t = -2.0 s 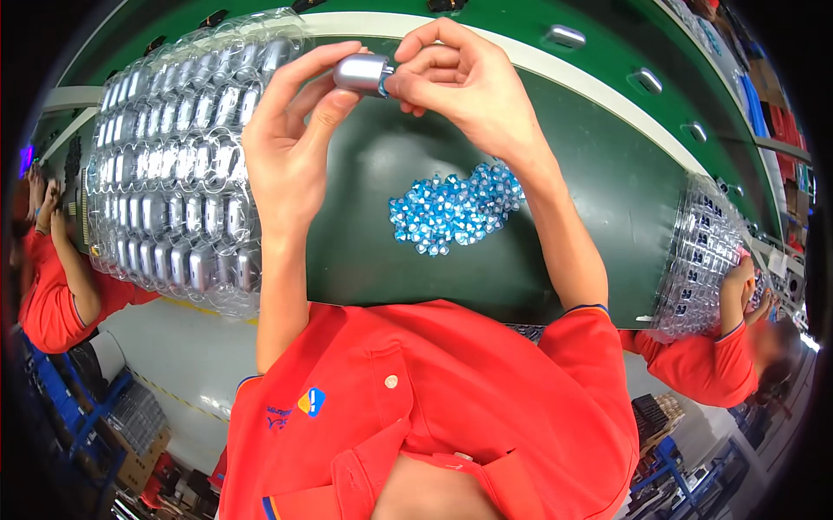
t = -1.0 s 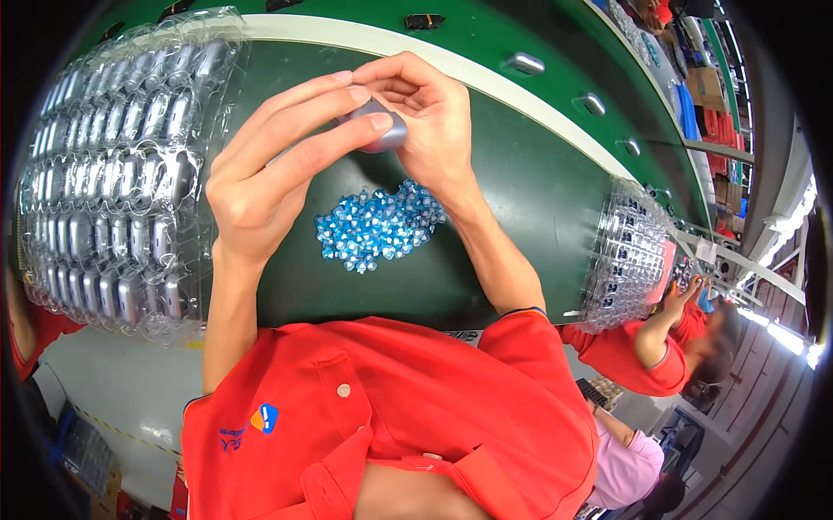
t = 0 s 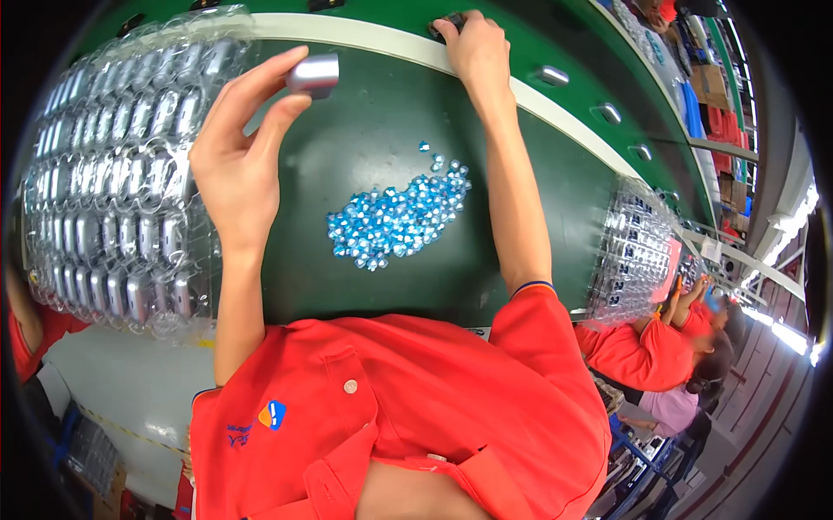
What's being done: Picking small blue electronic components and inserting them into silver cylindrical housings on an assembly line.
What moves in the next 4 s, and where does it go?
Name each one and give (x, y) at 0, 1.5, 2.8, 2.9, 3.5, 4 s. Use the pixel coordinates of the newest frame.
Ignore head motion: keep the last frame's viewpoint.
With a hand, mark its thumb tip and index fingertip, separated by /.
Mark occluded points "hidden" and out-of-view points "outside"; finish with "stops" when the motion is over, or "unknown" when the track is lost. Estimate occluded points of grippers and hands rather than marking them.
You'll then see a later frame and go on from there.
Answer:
silver housing: (314, 73) (321, 114) (258, 144) (240, 160) (522, 52) (582, 84)
black plastic insert: (446, 26) (351, 96) (338, 99) (329, 103) hidden hidden
small blue component: hidden hidden hidden hidden (436, 154) (449, 134)
left hand: (300, 94)/(293, 57) (302, 103)/(297, 60) (340, 99)/(340, 52) (322, 111)/(317, 61) (75, 221)/(64, 207) (219, 146)/(226, 102)
right hand: (441, 24)/(466, 20) (360, 103)/(339, 68) (362, 109)/(342, 65) (361, 104)/(341, 63) (523, 64)/(524, 38) (452, 140)/(451, 126)

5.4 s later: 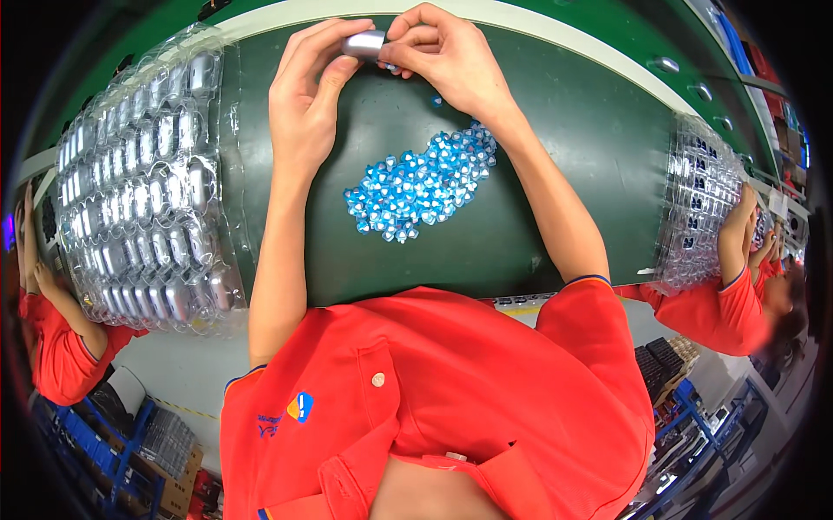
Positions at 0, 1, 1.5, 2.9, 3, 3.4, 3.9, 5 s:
silver housing: (364, 45) (353, 59) (349, 45) (312, 50) (308, 50) (322, 68) outside hidden
black plastic insert: hidden outside outside (334, 35) (331, 32) hidden hidden hidden
left hand: (349, 54)/(357, 24) (340, 61)/(357, 27) (336, 57)/(346, 21) (312, 52)/(303, 19) (305, 51)/(298, 18) (331, 73)/(332, 30) (85, 248)/(73, 228) (294, 94)/(283, 56)
right hand: (382, 55)/(382, 39) (378, 62)/(363, 47) (413, 29)/(394, 25) (357, 53)/(363, 20) (361, 55)/(349, 17) (348, 59)/(318, 61) outside (345, 72)/(343, 66)

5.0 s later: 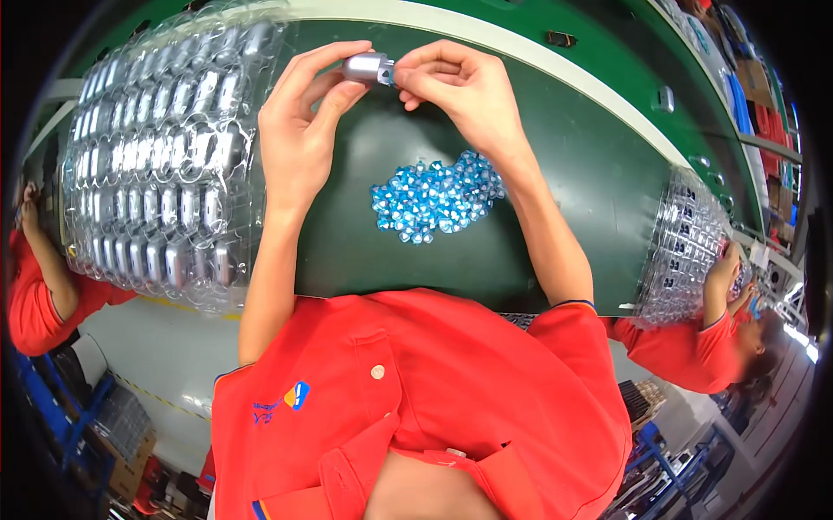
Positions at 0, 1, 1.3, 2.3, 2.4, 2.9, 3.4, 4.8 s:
silver housing: (367, 68) (404, 54) (378, 50) (349, 106) (304, 138) hidden hidden hidden
black plastic insert: (561, 39) (580, 34) (420, 41) hidden hidden hidden hidden hidden
left hand: (358, 81)/(357, 43) (368, 72)/(378, 36) (362, 68)/(365, 34) (378, 101)/(385, 60) (374, 125)/(386, 77) (81, 170)/(71, 160) unknown
right hand: (404, 74)/(401, 69) (562, 37)/(579, 35) (420, 62)/(425, 17) (420, 92)/(374, 87) (407, 116)/(362, 102) outside (508, 134)/(499, 120) (396, 92)/(394, 84)

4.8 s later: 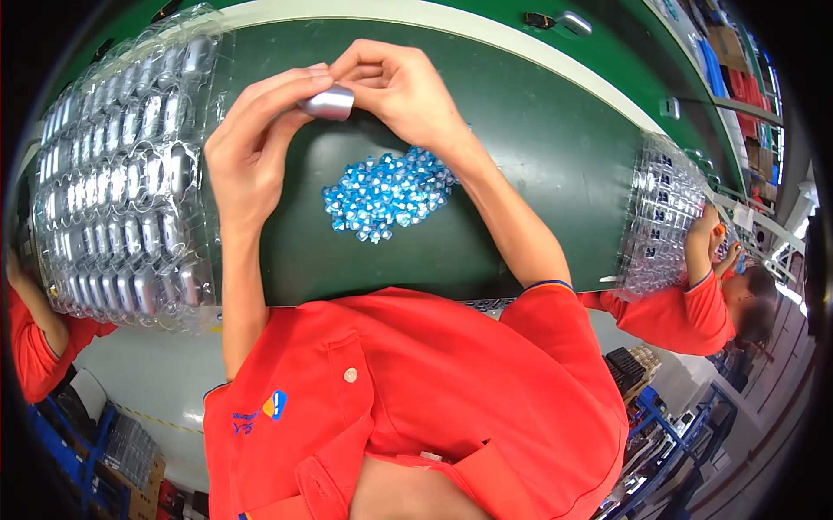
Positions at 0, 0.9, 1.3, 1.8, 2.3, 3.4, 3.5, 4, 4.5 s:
silver housing: (328, 103) (301, 59) (295, 55) (304, 72) (344, 84) hidden hidden outside outside
silver housing: hidden hidden hidden hidden hidden (205, 133) (274, 90) (329, 61) (343, 69)
black plastic insert: (538, 19) (550, 7) (302, 53) (300, 69) hidden hidden hidden hidden hidden
left hand: (302, 104)/(318, 75) (284, 78)/(277, 39) (282, 72)/(271, 31) (282, 90)/(272, 52) (304, 124)/(289, 63) (195, 151)/(177, 106) (264, 109)/(253, 64) (320, 77)/(316, 43) (328, 80)/(331, 48)
right hand: (334, 88)/(332, 80) (535, 7)/(551, 3) (335, 65)/(335, 13) (334, 79)/(326, 41) (328, 90)/(293, 90) (480, 124)/(474, 114) (474, 107)/(471, 96) (361, 59)/(357, 50) (385, 44)/(376, 39)

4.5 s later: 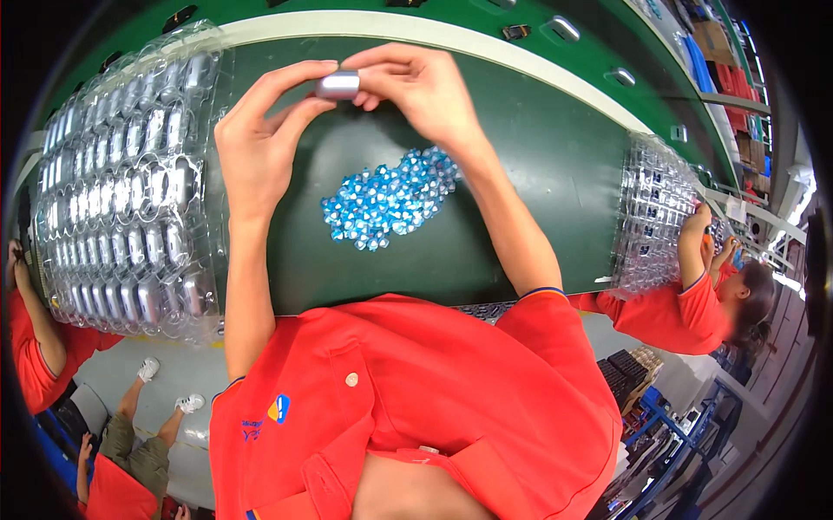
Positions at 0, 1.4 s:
silver housing: (338, 86) (334, 110)
left hand: (324, 97)/(327, 66) (306, 130)/(299, 85)
right hand: (377, 61)/(368, 55) (336, 107)/(296, 97)

